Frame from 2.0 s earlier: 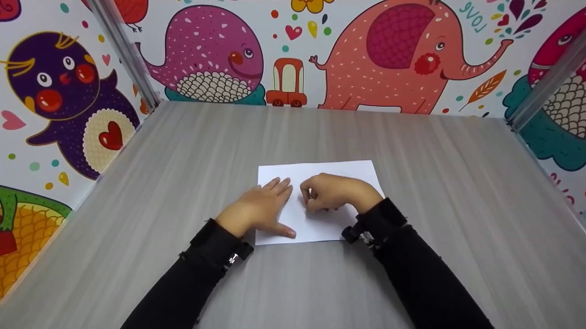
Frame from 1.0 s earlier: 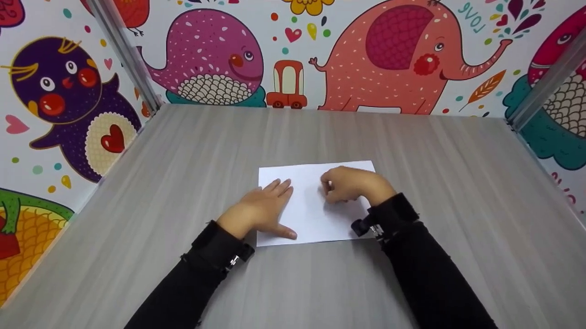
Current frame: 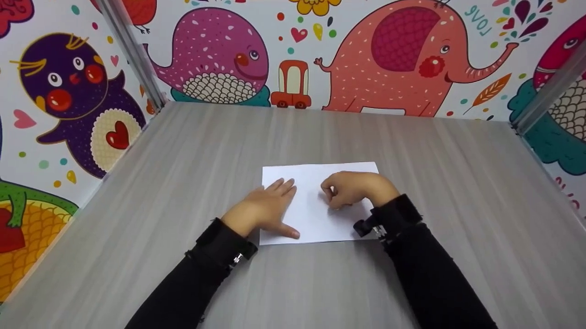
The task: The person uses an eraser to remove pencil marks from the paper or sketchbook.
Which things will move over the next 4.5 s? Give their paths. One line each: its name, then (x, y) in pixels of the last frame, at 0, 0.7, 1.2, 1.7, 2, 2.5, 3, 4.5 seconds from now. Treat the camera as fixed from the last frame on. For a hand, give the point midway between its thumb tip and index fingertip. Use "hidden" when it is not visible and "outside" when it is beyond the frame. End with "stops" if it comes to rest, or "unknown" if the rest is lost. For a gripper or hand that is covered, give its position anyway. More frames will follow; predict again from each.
small eraser: (329, 197) (323, 181) (318, 192) (323, 183) (312, 184) (317, 185) (326, 183) (331, 196)
right hand: (329, 206) (324, 188) (320, 194) (322, 188) (317, 188) (320, 187) (324, 191) (332, 205)

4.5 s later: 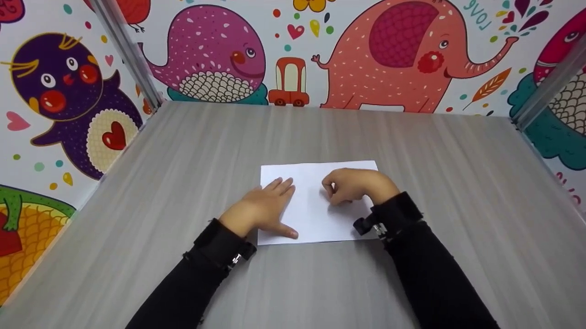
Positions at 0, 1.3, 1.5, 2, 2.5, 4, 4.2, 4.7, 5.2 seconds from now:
small eraser: (330, 195) (315, 195) (327, 196) (322, 195) (323, 197) (296, 211) (307, 210) (302, 213) (307, 211)
right hand: (331, 204) (321, 204) (331, 207) (328, 206) (329, 207) (300, 217) (311, 219) (303, 221) (312, 221)

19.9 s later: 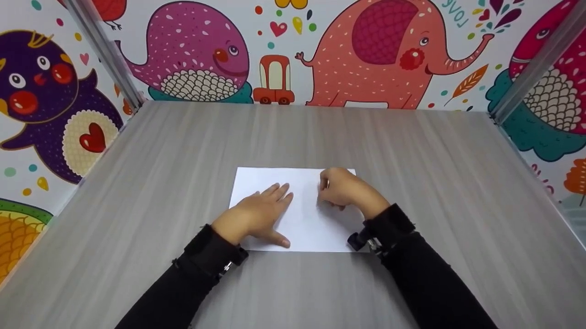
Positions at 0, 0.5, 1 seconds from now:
right hand: (323, 204) (328, 201) (334, 195)

